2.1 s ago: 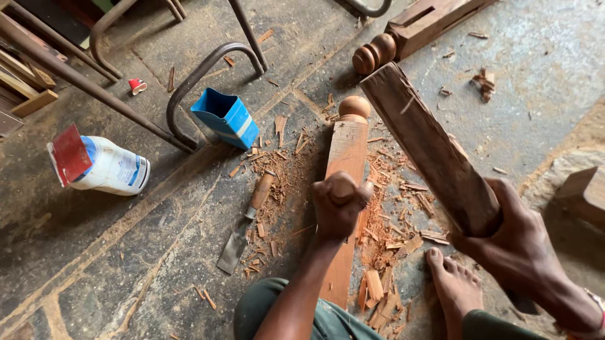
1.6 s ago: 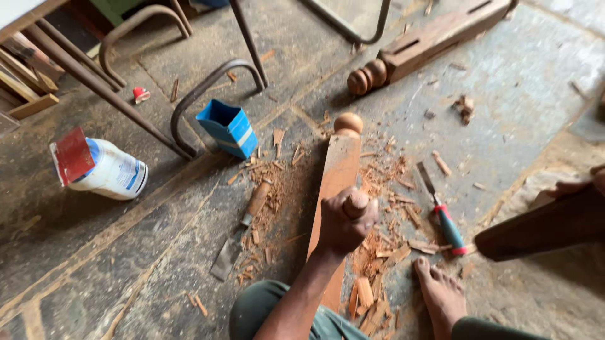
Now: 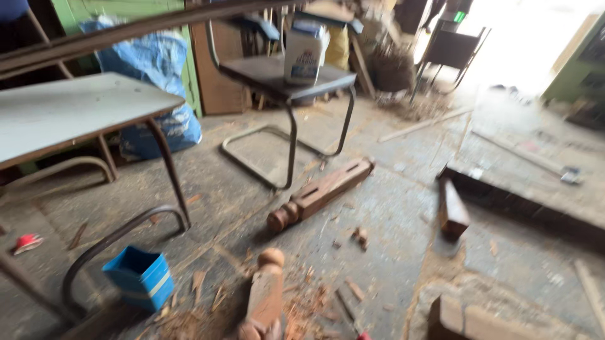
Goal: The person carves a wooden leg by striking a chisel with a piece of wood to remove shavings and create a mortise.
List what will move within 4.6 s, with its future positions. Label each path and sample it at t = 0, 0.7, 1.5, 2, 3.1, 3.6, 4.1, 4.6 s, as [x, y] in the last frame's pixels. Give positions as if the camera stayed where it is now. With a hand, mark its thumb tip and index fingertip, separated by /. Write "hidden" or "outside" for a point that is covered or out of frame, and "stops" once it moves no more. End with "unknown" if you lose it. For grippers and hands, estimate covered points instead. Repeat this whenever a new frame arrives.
light reddish turned wooden leg: [265, 302] [265, 302] [265, 302] [265, 302] [265, 302] [265, 302] outside outside
narrow wooden-handled chisel with blue band: [249, 331] outside outside [272, 337] hidden outside stops
left hand: [272, 315]/[263, 337] [255, 317]/[241, 323] [303, 335]/[296, 336] [294, 316]/[279, 334] outside outside outside [256, 320]/[264, 299]
right hand: [376, 336]/[378, 331] outside outside outside outside outside outside outside

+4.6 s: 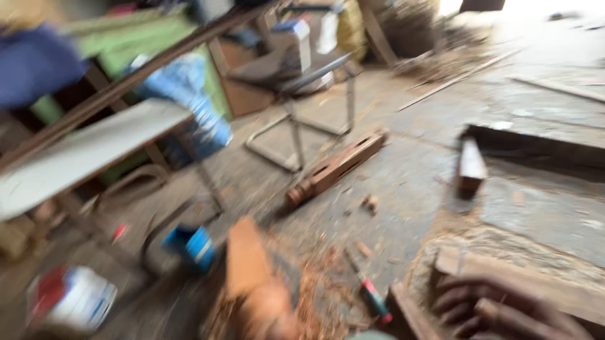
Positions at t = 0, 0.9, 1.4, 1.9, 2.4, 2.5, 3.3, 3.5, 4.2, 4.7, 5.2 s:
wooden striking block: [409, 314] [409, 314] [409, 314] [409, 314] [409, 314] [409, 314] [409, 314] [409, 314] [441, 277] [386, 229] [276, 207]
light reddish turned wooden leg: [251, 279] [369, 226] [342, 289] [260, 334] [272, 307] stops
wide wooden-handled chisel with metal ring: [201, 330] [201, 330] [201, 330] [201, 330] [201, 330] [201, 330] [219, 303] [211, 298] [232, 262] [240, 266] [255, 266]
left hand: [266, 268]/[279, 258] [342, 250]/[326, 222] outside/[305, 307] outside outside outside [231, 318]/[215, 297] [218, 302]/[216, 298] [267, 255]/[260, 266] [249, 261]/[241, 273] [268, 268]/[253, 269]
right hand: [478, 307]/[454, 287] [408, 253]/[405, 197] [407, 239]/[407, 208] outside/[446, 323] outside outside/[368, 334] outside outside outside [345, 256]/[352, 214] [332, 254]/[332, 209]

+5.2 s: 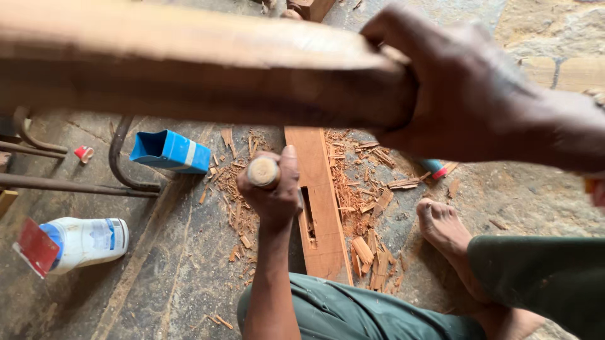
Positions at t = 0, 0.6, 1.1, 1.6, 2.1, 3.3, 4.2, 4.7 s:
wooden striking block: [274, 74] [326, 142] [233, 74] [295, 77] [350, 34] [317, 127] [286, 58] [300, 112]
wide wooden-handled chisel with metal ring: [268, 176] [266, 167] [265, 161] [305, 140] [307, 140] [310, 156] [304, 147] [273, 173]
left hand: [281, 156]/[262, 164] [295, 156]/[278, 155] [288, 138]/[292, 149] [323, 135]/[317, 136] [325, 131]/[319, 135] [319, 140]/[323, 139] [321, 131]/[317, 138] [304, 154]/[302, 172]
right hand: [378, 123]/[372, 46] [359, 132]/[306, 89] [383, 100]/outside [394, 92]/[348, 26] [382, 98]/[325, 51] [410, 116]/[354, 74] [376, 99]/[315, 42] [397, 122]/[350, 63]

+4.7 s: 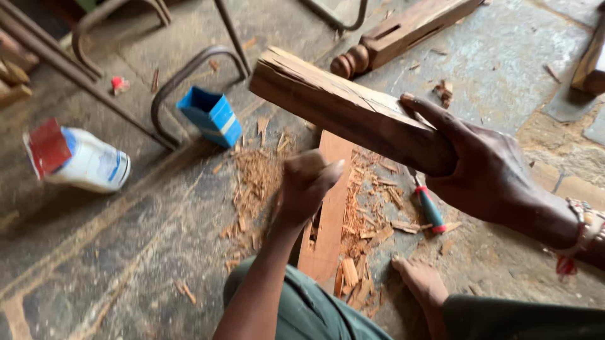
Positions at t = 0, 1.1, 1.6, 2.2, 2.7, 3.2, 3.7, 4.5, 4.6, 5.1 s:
wooden striking block: [378, 121] [319, 145] [326, 117] [437, 92] [355, 156] [381, 170] [379, 155] [522, 102] [410, 154] [409, 152]
wide wooden-handled chisel with metal ring: [310, 167] [320, 195] [311, 184] [329, 181] [323, 183] [340, 211] [359, 240] [340, 166] [335, 173] [335, 168]
left hand: [337, 164]/[328, 180] [337, 192]/[334, 188] [334, 181]/[325, 185] [344, 177]/[334, 186] [344, 181]/[330, 192] [337, 183]/[330, 191] [367, 224]/[352, 233] [358, 169]/[346, 177] [356, 165]/[344, 168] [353, 162]/[342, 168]
right hand: [428, 169]/[414, 105] [403, 166]/[392, 109] [427, 165]/[437, 98] [415, 162]/[404, 113] [406, 177]/[378, 135] [406, 186]/[378, 143] [412, 201]/[408, 150] [420, 218]/[425, 212] [459, 174]/[464, 165] [457, 174]/[461, 171]

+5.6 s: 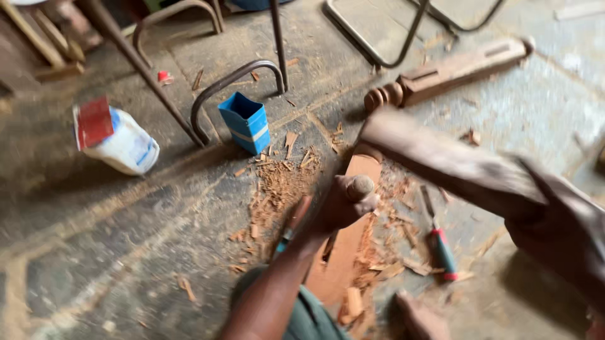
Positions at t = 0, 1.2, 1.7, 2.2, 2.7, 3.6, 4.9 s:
wooden striking block: [463, 170] [442, 214] [564, 171] [477, 193] [573, 217] [478, 215] [437, 215]
wide wooden-handled chisel with metal ring: [356, 189] hidden [336, 185] [355, 197] [360, 206] [293, 211] [320, 218]
left hand: [375, 185]/[369, 186] [374, 205]/[365, 214] [356, 186]/[348, 201] [367, 202]/[358, 208] [373, 203]/[362, 211] [326, 203]/[312, 217] [344, 219]/[335, 226]
right hand: [484, 222]/[485, 203] [418, 283]/[416, 274] [394, 302]/[396, 302] [433, 277]/[433, 257] [397, 319]/[392, 289] [477, 282]/[515, 230] [486, 260]/[504, 231]

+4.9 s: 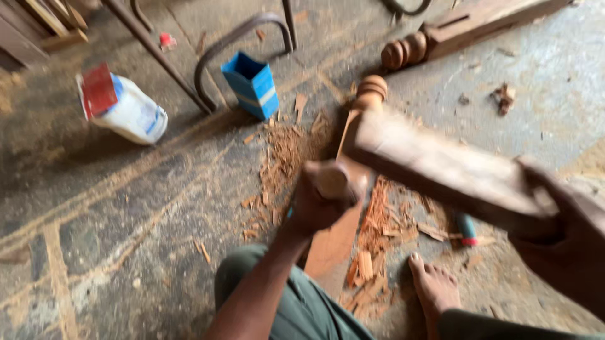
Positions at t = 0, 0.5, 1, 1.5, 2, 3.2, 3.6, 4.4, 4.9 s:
wooden striking block: [458, 179] [463, 184] [453, 178] [567, 164] [452, 175] [460, 175] [570, 126] [390, 231] [402, 223]
wide wooden-handled chisel with metal ring: [331, 183] [340, 182] [348, 181] [370, 181] hidden [363, 192] [343, 151] [278, 177] [290, 177]
left hand: [356, 184]/[346, 192] [380, 186]/[372, 197] [367, 188]/[356, 187] [380, 190]/[377, 187] [380, 184]/[378, 186] [381, 192]/[373, 190] [365, 152]/[355, 163] [320, 163]/[315, 179] [337, 169]/[312, 191]
right hand: [510, 225]/[533, 195] [521, 219]/[531, 195] [520, 204]/[522, 183] [499, 218]/[495, 197] [493, 227]/[487, 197] [494, 206]/[506, 188] [426, 260]/[435, 260] [392, 265]/[403, 223] [408, 270]/[418, 232]

